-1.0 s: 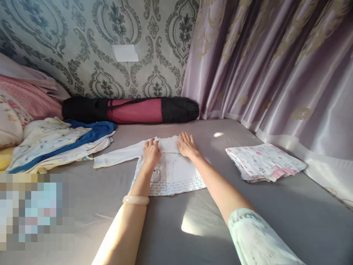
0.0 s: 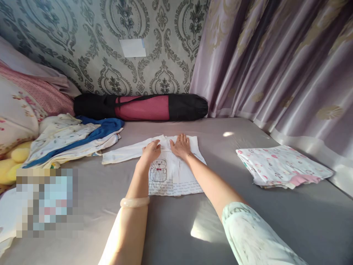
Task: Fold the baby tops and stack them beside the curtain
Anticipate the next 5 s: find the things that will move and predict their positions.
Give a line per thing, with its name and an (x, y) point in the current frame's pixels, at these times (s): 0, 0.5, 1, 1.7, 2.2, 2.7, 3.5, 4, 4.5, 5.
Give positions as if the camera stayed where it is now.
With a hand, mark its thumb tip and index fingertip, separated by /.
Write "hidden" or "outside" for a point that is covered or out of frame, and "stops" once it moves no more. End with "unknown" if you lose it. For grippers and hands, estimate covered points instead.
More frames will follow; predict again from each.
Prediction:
left hand: (158, 146)/(159, 141) (146, 144)/(146, 141) (114, 148)/(111, 148) (116, 152)/(103, 158) (107, 143)/(103, 144) (114, 134)/(114, 130) (145, 130)/(148, 130) (156, 147)/(156, 140) (164, 141)/(165, 135) (168, 146)/(166, 140)
right hand: (170, 140)/(179, 135) (164, 141)/(168, 133) (154, 146)/(157, 138) (154, 145)/(157, 138) (144, 148)/(149, 140) (138, 150)/(145, 140) (176, 136)/(173, 137) (181, 141)/(179, 141) (178, 140)/(175, 136) (171, 146)/(169, 140)

